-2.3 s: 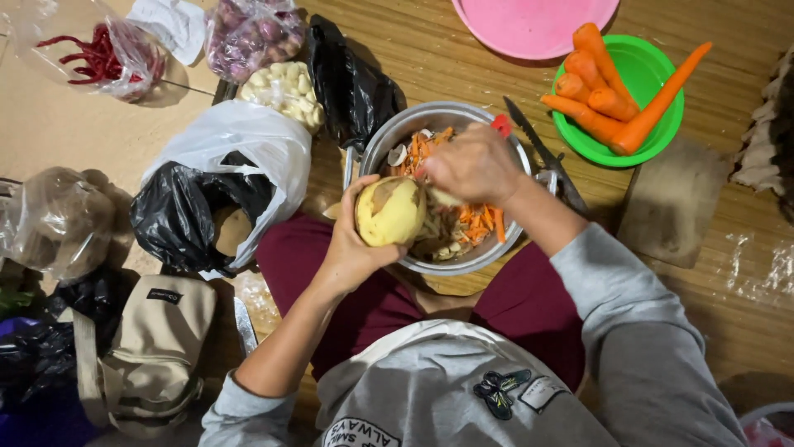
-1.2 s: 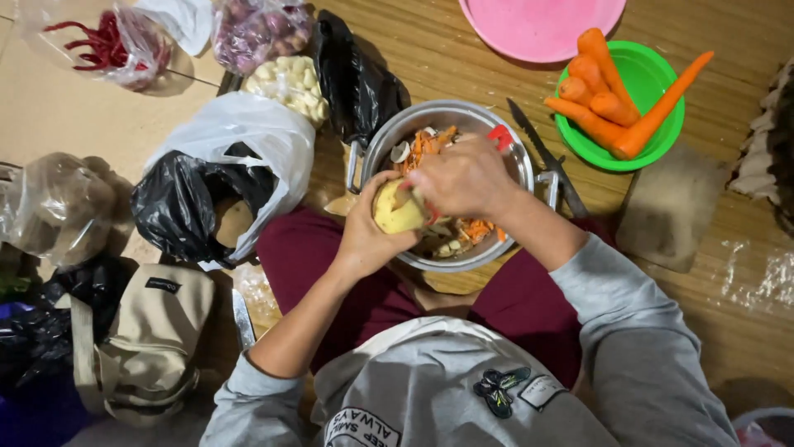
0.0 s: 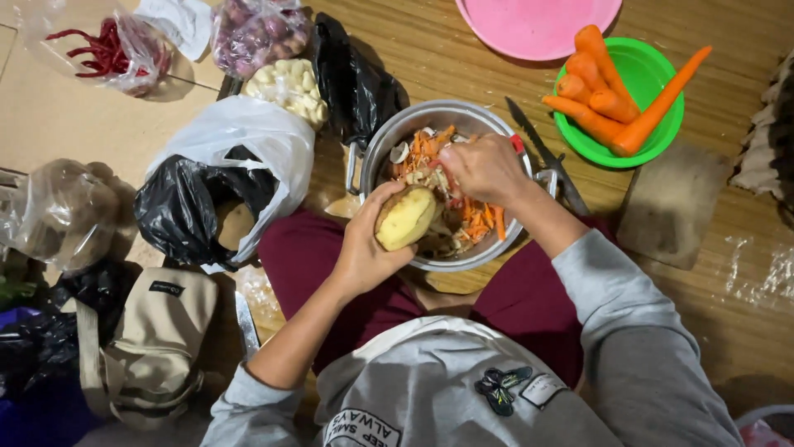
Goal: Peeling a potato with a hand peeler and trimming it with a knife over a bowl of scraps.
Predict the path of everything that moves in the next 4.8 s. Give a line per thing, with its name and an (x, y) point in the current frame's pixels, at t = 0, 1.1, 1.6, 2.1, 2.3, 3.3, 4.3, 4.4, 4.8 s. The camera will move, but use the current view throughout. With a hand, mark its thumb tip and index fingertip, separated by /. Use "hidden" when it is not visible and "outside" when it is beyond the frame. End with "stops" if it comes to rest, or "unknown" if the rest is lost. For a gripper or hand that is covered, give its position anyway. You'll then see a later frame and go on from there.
partly peeled potato: (406, 217) (386, 214) (380, 218) (383, 209) (411, 217) (398, 171) (432, 193) (429, 195) (429, 208)
red hand peeler: (481, 174) (455, 185) (442, 186) (500, 174) (503, 183) (475, 194) (484, 192) (473, 202) (490, 180)
left hand: (414, 248)/(402, 188) (410, 250)/(369, 186) (369, 243)/(377, 204) (407, 232)/(374, 175) (414, 248)/(419, 195) (416, 244)/(411, 237) (454, 228)/(429, 158) (450, 221)/(429, 157) (448, 238)/(428, 167)
right hand: (439, 159)/(457, 174) (428, 163)/(442, 180) (422, 169)/(434, 190) (447, 175)/(472, 176) (457, 175)/(483, 179) (481, 175)/(478, 175) (501, 168)/(482, 184) (477, 175)/(477, 200) (437, 179)/(462, 185)

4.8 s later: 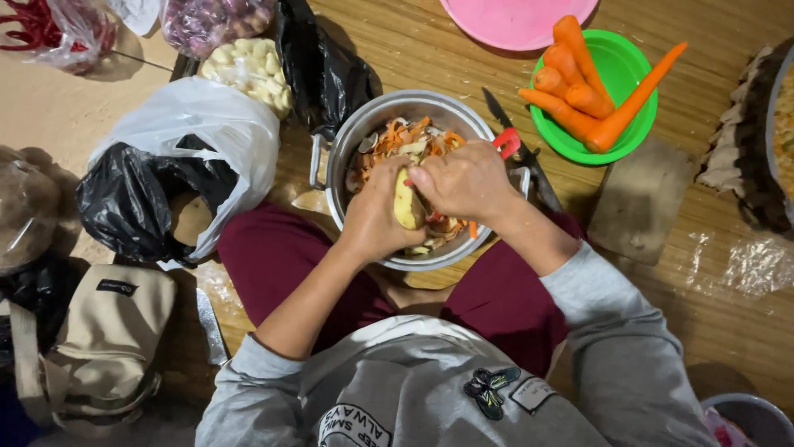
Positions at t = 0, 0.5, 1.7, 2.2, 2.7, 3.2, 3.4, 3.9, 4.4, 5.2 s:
partly peeled potato: (408, 201) (405, 213) (386, 224) (387, 172) (401, 189) (403, 183) (400, 185) (396, 188) (392, 190) (386, 188)
red hand peeler: (471, 174) (485, 155) (447, 175) (434, 168) (455, 171) (462, 165) (461, 166) (452, 171) (455, 167) (457, 152)
left hand: (426, 232)/(407, 157) (418, 246)/(404, 170) (408, 258)/(368, 181) (412, 196)/(372, 138) (417, 209)/(396, 145) (410, 206)/(386, 137) (409, 209)/(380, 136) (415, 202)/(388, 148) (413, 212)/(376, 155) (404, 215)/(366, 159)
right hand: (417, 172)/(443, 178) (441, 152)/(459, 155) (424, 150)/(434, 174) (432, 134)/(438, 171) (405, 163)/(426, 173) (414, 154)/(436, 161) (407, 162)/(429, 169) (405, 163)/(428, 172) (417, 149)/(431, 167) (419, 144)/(431, 148)

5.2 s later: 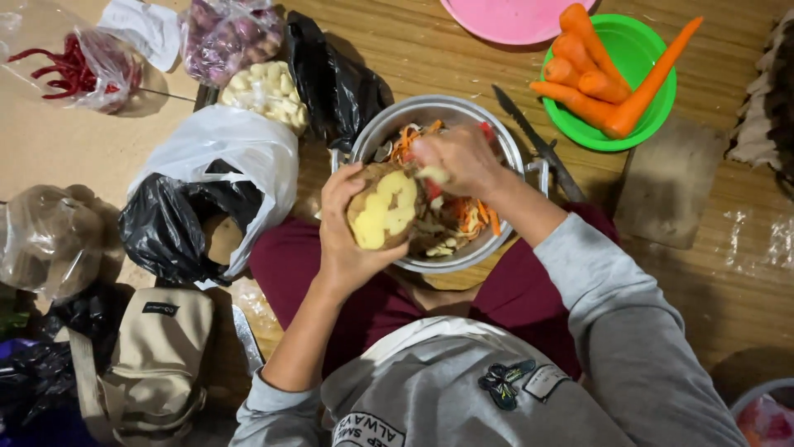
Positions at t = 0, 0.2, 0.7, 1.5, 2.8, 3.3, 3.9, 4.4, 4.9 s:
partly peeled potato: (382, 207) (384, 199) (385, 204) (388, 227) (408, 191) (411, 200) (403, 206) (388, 208) (363, 209)
red hand peeler: (455, 163) (453, 173) (450, 176) (439, 190) (491, 163) (459, 177) (455, 180) (448, 178) (448, 167)
left hand: (406, 231)/(361, 181) (404, 218)/(366, 178) (407, 220)/(367, 192) (419, 247)/(365, 211) (423, 210)/(397, 172) (426, 220)/(406, 178) (427, 223)/(401, 182) (408, 232)/(383, 193) (392, 234)/(346, 195)
right hand: (416, 160)/(430, 161) (415, 159)/(429, 175) (424, 140)/(437, 160) (416, 154)/(433, 178) (440, 177)/(468, 167) (411, 175)/(429, 174) (412, 177)/(435, 185) (403, 189)/(430, 189) (412, 151)/(439, 171)

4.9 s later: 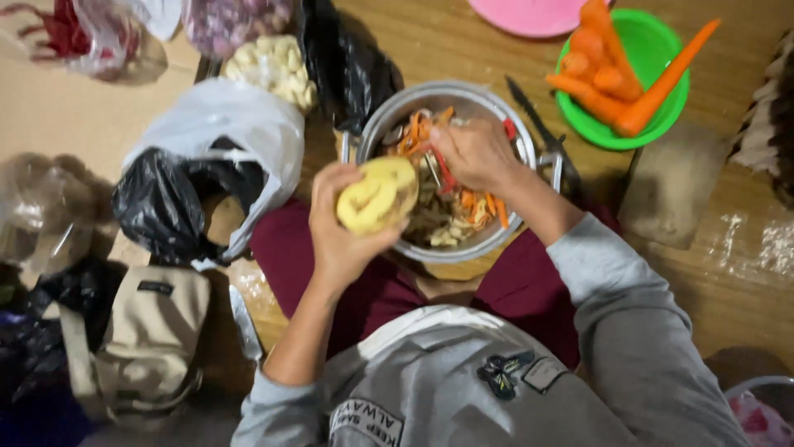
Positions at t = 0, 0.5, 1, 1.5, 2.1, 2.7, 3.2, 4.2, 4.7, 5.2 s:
partly peeled potato: (377, 195) (389, 199) (389, 205) (389, 204) (401, 191) (417, 182) (400, 170) (440, 206) (420, 212) (412, 221)
red hand peeler: (464, 155) (468, 153) (470, 158) (473, 156) (480, 150) (476, 159) (513, 148) (507, 161) (511, 145) (503, 141)
left hand: (405, 223)/(360, 179) (415, 220)/(376, 179) (414, 233)/(371, 187) (413, 234)/(372, 188) (411, 216)/(387, 168) (426, 206)/(403, 146) (421, 191)/(392, 156) (445, 208)/(426, 174) (429, 227)/(397, 181) (408, 232)/(392, 186)
right hand: (429, 137)/(454, 159) (427, 157)/(448, 162) (441, 142)/(460, 160) (440, 141)/(456, 156) (426, 159)/(451, 165) (429, 158)/(454, 164) (467, 130)/(492, 149) (459, 182)/(488, 186) (457, 170)/(486, 166) (457, 154)/(480, 154)

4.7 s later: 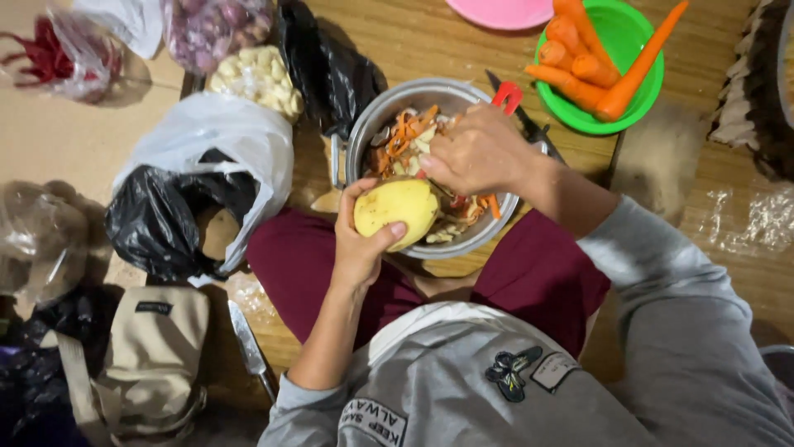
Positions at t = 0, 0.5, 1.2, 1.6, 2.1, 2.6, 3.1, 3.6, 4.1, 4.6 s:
partly peeled potato: (396, 214) (388, 223) (381, 216) (379, 215) (417, 183) (426, 175) (406, 165) (406, 179) (410, 171) (412, 171)
red hand peeler: (480, 139) (473, 135) (445, 159) (442, 158) (454, 184) (466, 178) (438, 166) (449, 155) (467, 145) (460, 147)
left hand: (404, 228)/(371, 183) (384, 235)/(366, 189) (381, 216)/(363, 186) (373, 216)/(360, 185) (369, 143)/(386, 154) (440, 212)/(409, 148) (425, 187)/(393, 142) (427, 196)/(403, 144) (421, 198)/(400, 146) (431, 192)/(392, 143)
right hand: (428, 168)/(458, 162) (428, 152)/(452, 150) (396, 183)/(425, 183) (399, 177)/(424, 182) (439, 127)/(430, 137) (467, 127)/(447, 154) (428, 129)/(436, 158) (404, 162)/(425, 161) (423, 149)/(444, 148) (409, 158)/(428, 158)

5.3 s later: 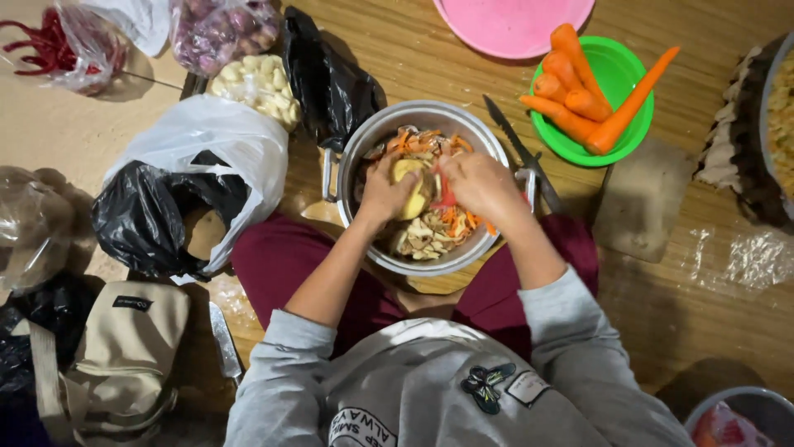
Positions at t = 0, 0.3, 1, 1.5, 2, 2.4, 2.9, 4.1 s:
partly peeled potato: (412, 187) (407, 189) (392, 205) (393, 213) (395, 218) (396, 220) (398, 221) (402, 216)
red hand peeler: (452, 191) (448, 192) (456, 194) (446, 190) (470, 175) (447, 189) (466, 158) (471, 163)
left hand: (419, 174)/(401, 153) (417, 182)/(404, 158) (386, 179)/(376, 171) (394, 193)/(379, 176) (387, 193)/(377, 184) (393, 191)/(384, 179) (391, 199)/(382, 180) (423, 240)/(399, 189)
right hand: (444, 159)/(449, 181) (436, 159)/(447, 194) (409, 196)/(430, 199) (409, 205)/(426, 204) (422, 182)/(443, 181) (406, 208)/(426, 207) (424, 163)/(442, 162) (428, 165)/(448, 170)

